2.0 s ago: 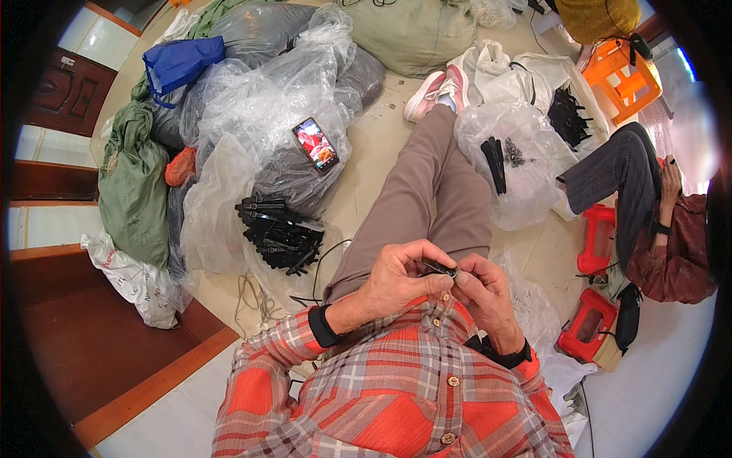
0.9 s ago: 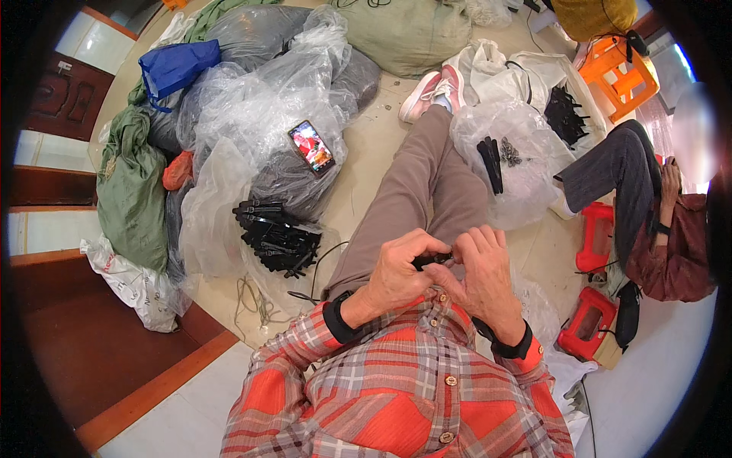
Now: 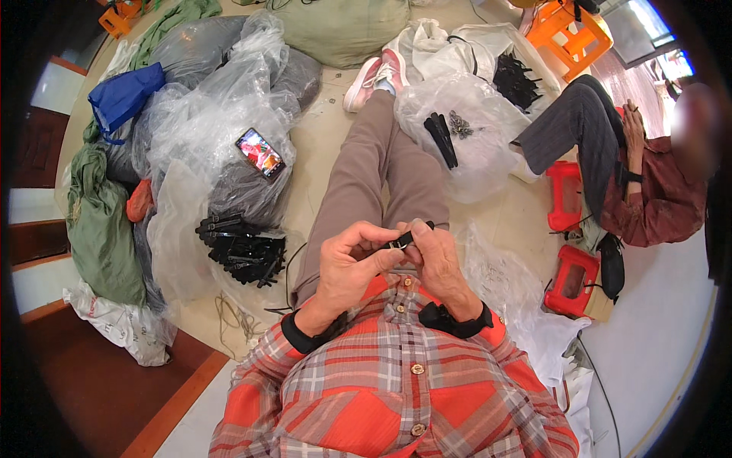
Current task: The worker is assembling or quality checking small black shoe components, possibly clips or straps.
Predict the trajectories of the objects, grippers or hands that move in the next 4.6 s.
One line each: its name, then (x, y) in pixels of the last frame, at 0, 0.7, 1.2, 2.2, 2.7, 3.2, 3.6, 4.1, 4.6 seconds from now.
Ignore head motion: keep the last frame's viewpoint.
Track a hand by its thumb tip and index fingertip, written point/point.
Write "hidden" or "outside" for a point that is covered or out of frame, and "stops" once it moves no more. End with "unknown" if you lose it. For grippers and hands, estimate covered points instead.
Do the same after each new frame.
black strap with metal buckle: (403, 239) (396, 241) (391, 244) (388, 243) (394, 238) (395, 241) (405, 240) (403, 225) (390, 243)
left hand: (397, 254)/(396, 236) (384, 248)/(391, 236) (381, 243)/(384, 240) (382, 241)/(385, 234) (387, 236)/(391, 232) (392, 231)/(390, 231) (400, 236)/(397, 234) (398, 229)/(399, 222) (394, 244)/(396, 237)
right hand: (421, 221)/(402, 246) (410, 220)/(406, 252) (404, 222)/(401, 253) (401, 226)/(398, 251) (406, 222)/(399, 241) (411, 221)/(404, 244) (424, 215)/(407, 243) (413, 218)/(411, 230) (396, 239)/(398, 244)

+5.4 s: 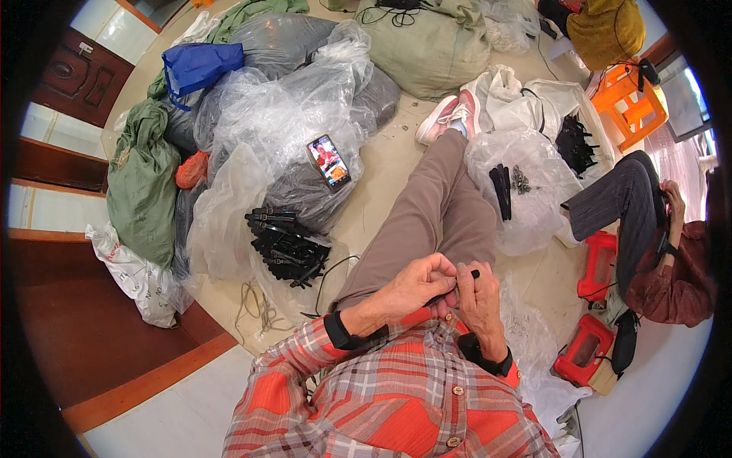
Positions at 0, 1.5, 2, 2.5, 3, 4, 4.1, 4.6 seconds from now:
left hand: (454, 279)/(454, 279) (468, 260)/(462, 268) (470, 258)/(466, 269) (465, 261)/(462, 267) (463, 263)/(459, 270) (467, 270)/(459, 274) stops
right hand: (460, 269)/(460, 282) (472, 265)/(466, 277) (490, 258)/(473, 286) (474, 260)/(468, 283) stops

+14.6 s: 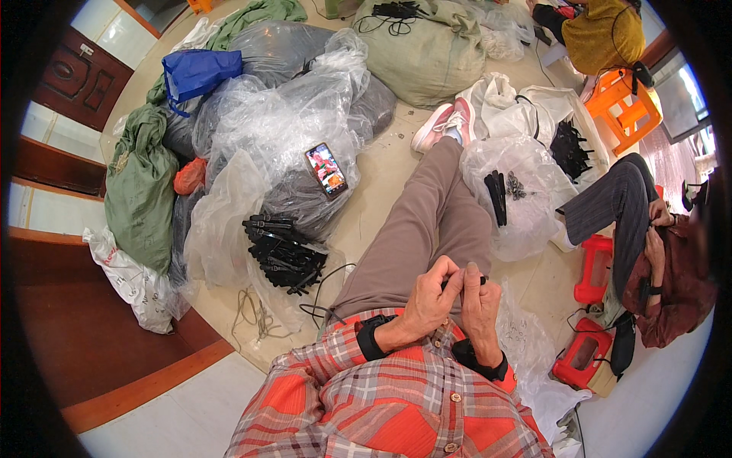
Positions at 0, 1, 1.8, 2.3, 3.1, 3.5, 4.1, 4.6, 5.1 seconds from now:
black strap with metal buckle: (463, 281) (470, 279) (470, 279) (474, 273) (479, 269) (476, 269) (476, 272) (477, 277) (466, 280)
left hand: (463, 271)/(456, 277) (468, 268)/(464, 275) (468, 267)/(465, 275) (475, 262)/(469, 269) (475, 268)/(468, 270) (470, 270)/(465, 272) (471, 266)/(469, 271) (473, 267)/(471, 271) (327, 203)/(333, 182)
right hand: (469, 268)/(463, 288) (489, 260)/(475, 297) (480, 263)/(468, 294) (490, 255)/(482, 281) (489, 251)/(481, 282) (483, 256)/(468, 292) (484, 254)/(475, 287) (484, 259)/(470, 287) (488, 257)/(485, 292)

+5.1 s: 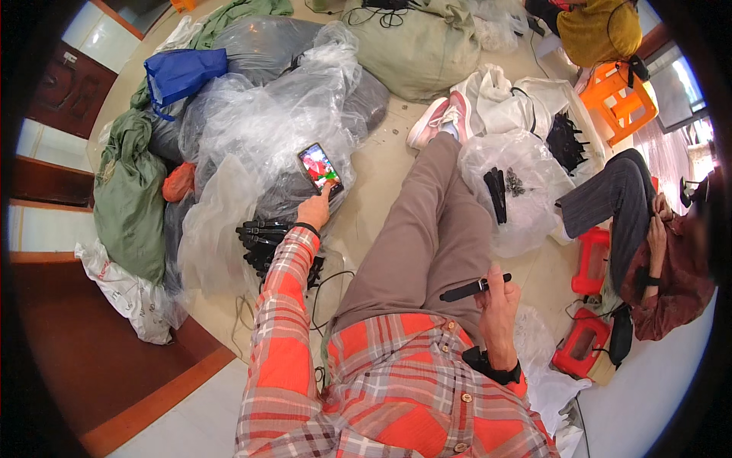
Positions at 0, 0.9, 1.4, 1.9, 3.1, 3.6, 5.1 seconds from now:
black strap with metal buckle: (474, 287) (457, 275) (458, 275) (458, 275) hidden (456, 277) (462, 292)
left hand: (322, 205)/(327, 184) (301, 184)/(293, 151) (319, 208)/(331, 178) (304, 185)/(294, 154) (319, 195)/(313, 163) (327, 216)/(331, 203) (463, 300)/(462, 284)
right hand: (494, 265)/(492, 299) (476, 251)/(475, 287) stops

